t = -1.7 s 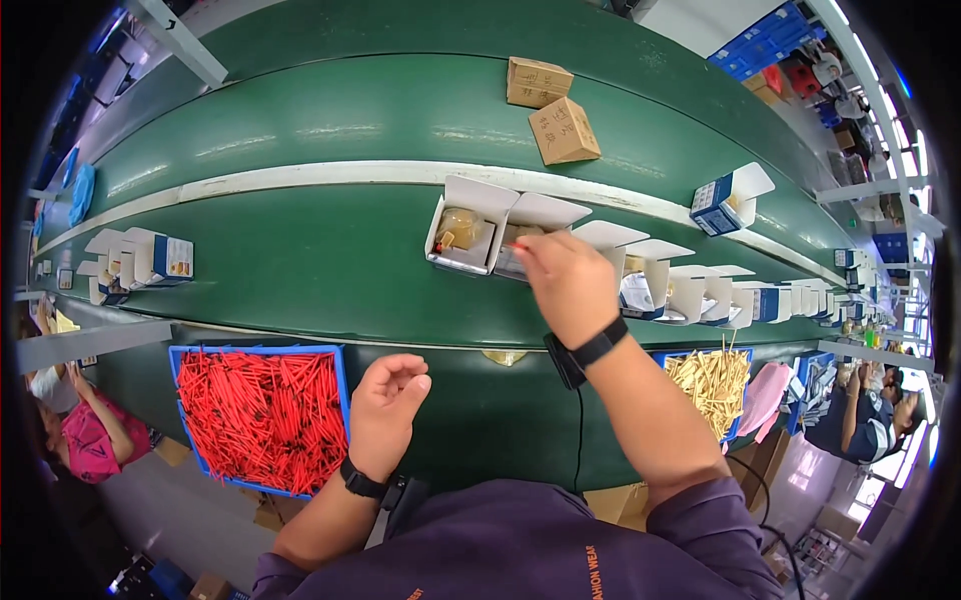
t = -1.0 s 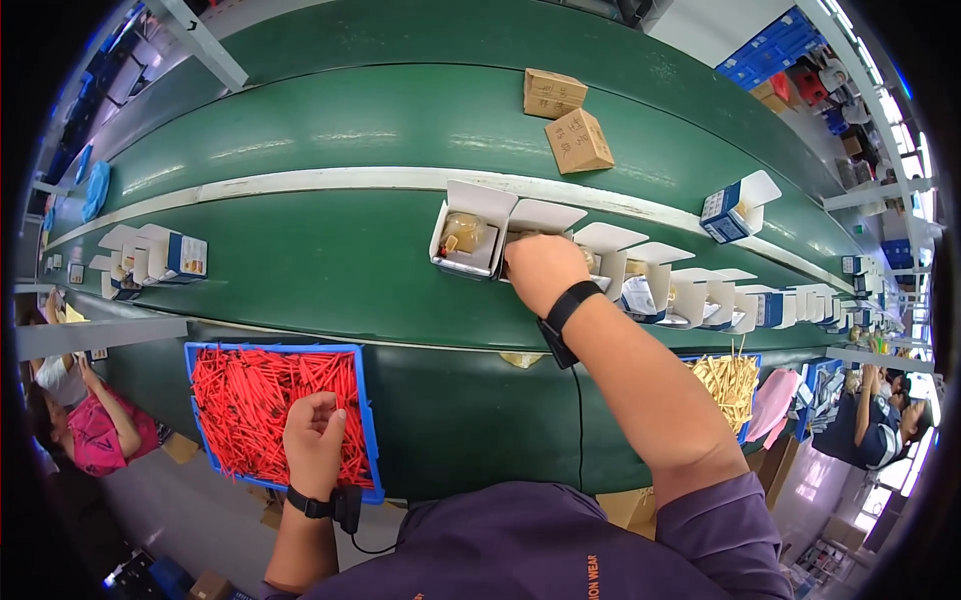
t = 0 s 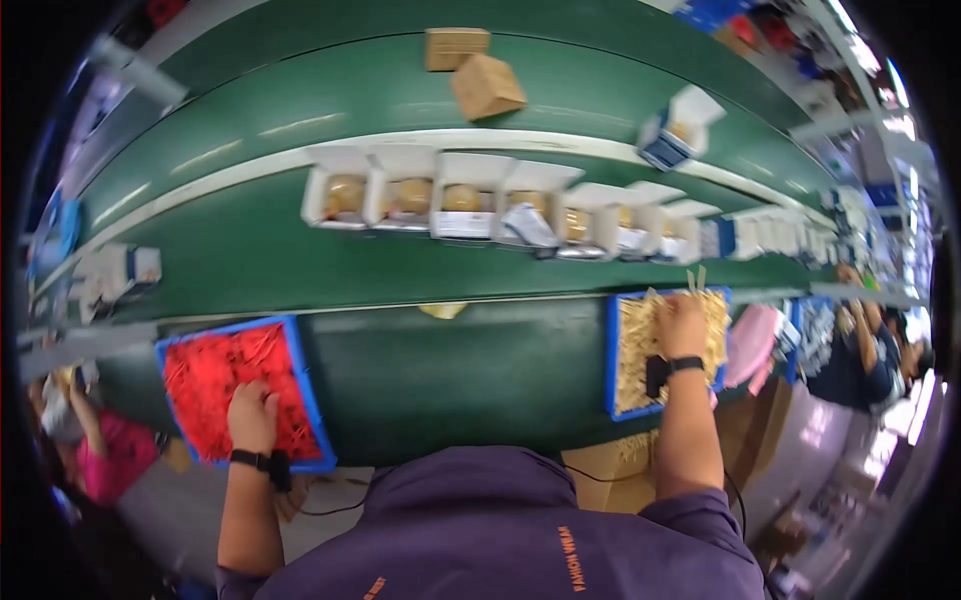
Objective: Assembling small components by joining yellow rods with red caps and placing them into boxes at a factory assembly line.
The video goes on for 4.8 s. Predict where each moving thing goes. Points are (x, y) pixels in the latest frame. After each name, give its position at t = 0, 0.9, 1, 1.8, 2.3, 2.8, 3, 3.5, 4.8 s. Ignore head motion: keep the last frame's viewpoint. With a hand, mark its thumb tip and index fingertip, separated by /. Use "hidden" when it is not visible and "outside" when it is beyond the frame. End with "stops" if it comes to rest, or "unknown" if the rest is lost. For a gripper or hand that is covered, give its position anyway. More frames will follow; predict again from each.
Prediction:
thin red plastic stick: hidden (380, 370) (377, 367) (440, 344) (440, 354) (430, 305) (429, 204) (405, 211) hidden
pale yellow rod: hidden (415, 362) (422, 351) (434, 366) (447, 359) (430, 313) (426, 209) hidden hidden
left hand: (270, 398)/(263, 391) (382, 363)/(387, 356) (379, 358)/(387, 349) (423, 375)/(425, 382) (429, 367)/(434, 385) (411, 348)/(422, 349) (384, 348)/(391, 338) (354, 362)/(357, 349) (321, 393)/(328, 373)
right hand: (662, 306)/(668, 302) (422, 343)/(421, 335) (423, 347)/(422, 334) (438, 350)/(430, 344) (452, 336)/(445, 323) (442, 305)/(439, 299) (441, 206)/(444, 199) (408, 216)/(411, 212) (489, 286)/(491, 272)

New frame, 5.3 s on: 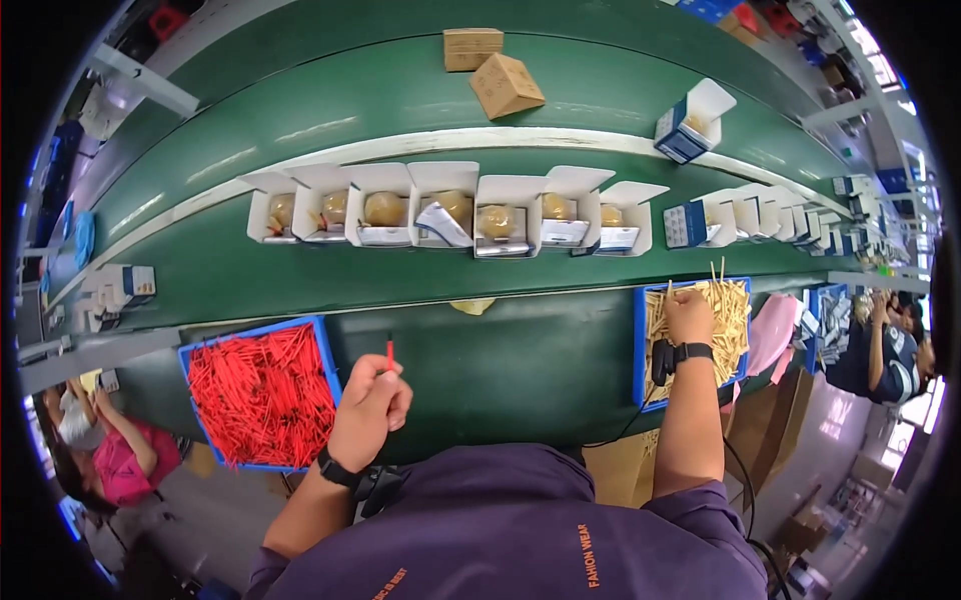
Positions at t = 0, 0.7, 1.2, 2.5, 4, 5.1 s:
thin red plastic stick: (390, 355) (460, 355) (443, 352) hidden hidden hidden
pale yellow rod: (670, 291) (467, 359) (448, 356) hidden hidden hidden
pale yellow rod: hidden hidden hidden hidden (438, 360) (413, 377)
left hand: (385, 373)/(393, 367) (444, 365)/(453, 365) (429, 360)/(436, 356) (329, 397)/(320, 390) (426, 373)/(434, 353) (389, 369)/(404, 368)
right hand: (666, 297)/(678, 297) (470, 339)/(470, 332) (452, 339)/(445, 341) (506, 277)/(495, 262) (436, 348)/(414, 363) (421, 360)/(416, 338)

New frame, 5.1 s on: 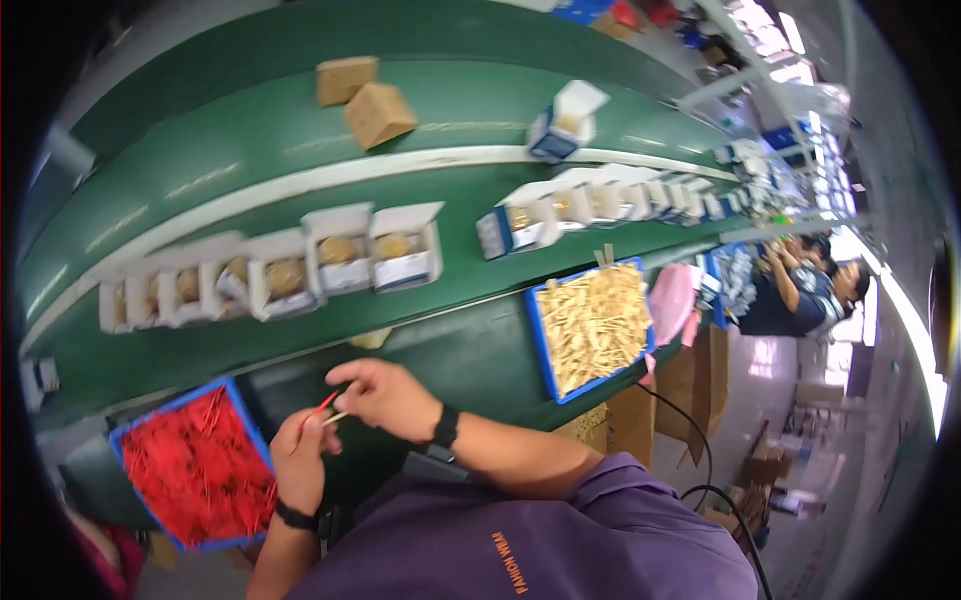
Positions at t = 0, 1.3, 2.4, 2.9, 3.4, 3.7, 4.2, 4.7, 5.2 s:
thin red plastic stick: hidden hidden hidden hidden (295, 397) (278, 321) (264, 292) (260, 297) hidden
pale yellow rod: hidden hidden hidden (583, 281) (305, 392) (282, 323) hidden hidden hidden
left hand: (310, 415)/(324, 411) (241, 463)/(238, 449) (235, 460)/(237, 451) (246, 454)/(243, 439) (295, 423)/(306, 415) (272, 420)/(275, 403) (242, 456)/(239, 441) (244, 469)/(238, 457) (258, 481)/(243, 463)
right hand: (339, 401)/(330, 379) (270, 301)/(280, 298) (572, 306)/(579, 298) (570, 288)/(575, 281) (297, 409)/(297, 402) (280, 328)/(281, 323) (264, 294)/(272, 288) (259, 294)/(270, 290) (254, 294)/(262, 283)

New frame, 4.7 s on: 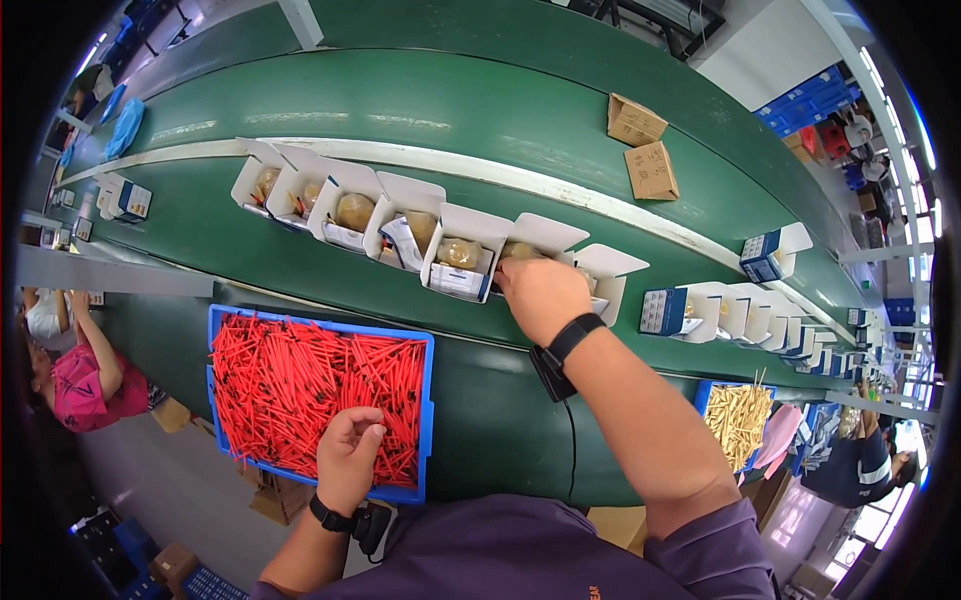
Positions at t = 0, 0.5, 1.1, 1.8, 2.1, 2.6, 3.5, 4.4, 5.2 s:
thin red plastic stick: hidden hidden hidden (410, 414) (461, 406) (488, 412) hidden hidden hidden
pale yellow rod: hidden hidden hidden hidden (633, 418) (488, 419) hidden hidden hidden
open blue and white box: (604, 285) (604, 285) (604, 285) (604, 285) (604, 285) (604, 285) (521, 276) (429, 256) (429, 256)
left hand: (377, 428)/(375, 414) (385, 446)/(380, 423) (362, 425)/(363, 419) (387, 433)/(389, 421) (439, 418)/(445, 412) (460, 425)/(468, 416) (376, 434)/(372, 418) (345, 415)/(350, 410) (491, 438)/(487, 432)
right hand: (501, 277)/(508, 279) (494, 275)/(501, 268) (675, 409)/(679, 398) (717, 419)/(720, 411) (652, 428)/(652, 418) (504, 408)/(496, 405) (502, 295)/(508, 298) (701, 407)/(706, 399) (611, 436)/(607, 424)

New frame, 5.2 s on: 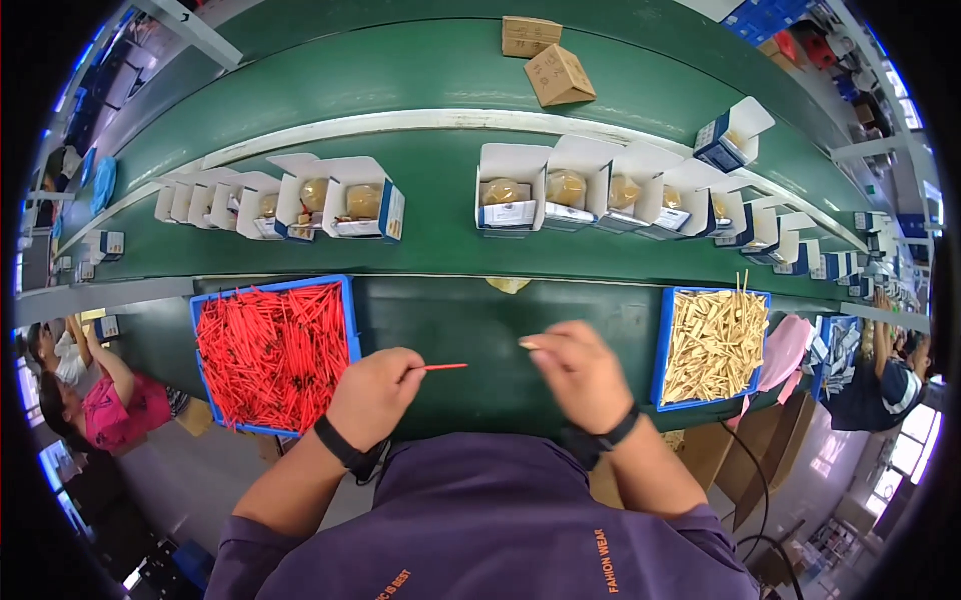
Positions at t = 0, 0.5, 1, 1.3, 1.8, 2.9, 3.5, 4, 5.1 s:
thin red plastic stick: (441, 367) (440, 348) (440, 329) (438, 326) (435, 321) hidden hidden hidden hidden
pale yellow rod: (529, 345) (489, 349) (453, 352) (464, 339) (443, 348) hidden hidden hidden hidden
thin red plastic stick: hidden hidden hidden hidden hidden hidden hidden (298, 341) (417, 341)
left hand: (413, 364)/(410, 359) (437, 331)/(443, 326) (445, 333)/(440, 336) (438, 332)/(435, 334) (431, 331)/(436, 312) (314, 370)/(307, 350) (337, 372)/(339, 363) (303, 347)/(304, 337) (418, 343)/(419, 338)
right hand: (543, 355)/(535, 341) (446, 343)/(439, 339) (454, 355)/(452, 343) (472, 336)/(468, 334) (455, 333)/(447, 336) (442, 218)/(450, 219) (459, 264)/(450, 241) (703, 344)/(705, 338) (432, 361)/(439, 354)

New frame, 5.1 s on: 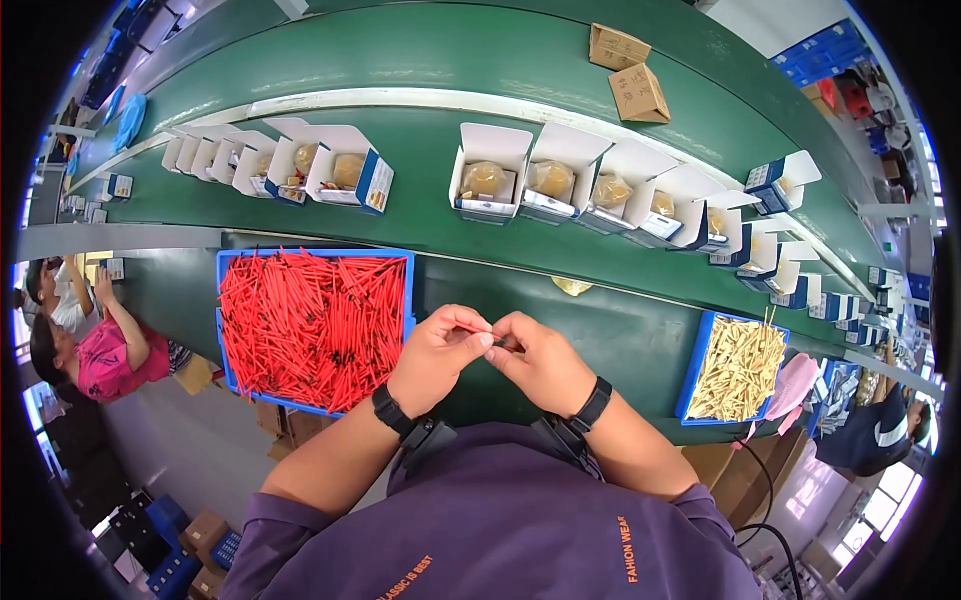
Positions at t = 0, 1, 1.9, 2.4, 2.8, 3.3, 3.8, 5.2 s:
thin red plastic stick: (479, 330) (491, 330) (504, 171) (489, 186) hidden hidden hidden hidden
pale yellow rod: (494, 342) (500, 322) hidden hidden hidden hidden hidden hidden
pale yellow rod: hidden hidden hidden hidden hidden hidden (750, 333) (470, 311)
left hand: (481, 332)/(482, 326) (484, 335)/(495, 332) (409, 335)/(413, 317) (370, 352)/(370, 337) (380, 347)/(380, 331) (332, 337)/(334, 333) (339, 345)/(340, 340) (449, 312)/(455, 312)
right hand: (492, 352)/(499, 346) (506, 314)/(495, 312) (511, 175)/(517, 172) (494, 183)/(504, 189) (472, 191)/(479, 193) (639, 320)/(638, 309) (750, 344)/(754, 342) (469, 320)/(470, 317)

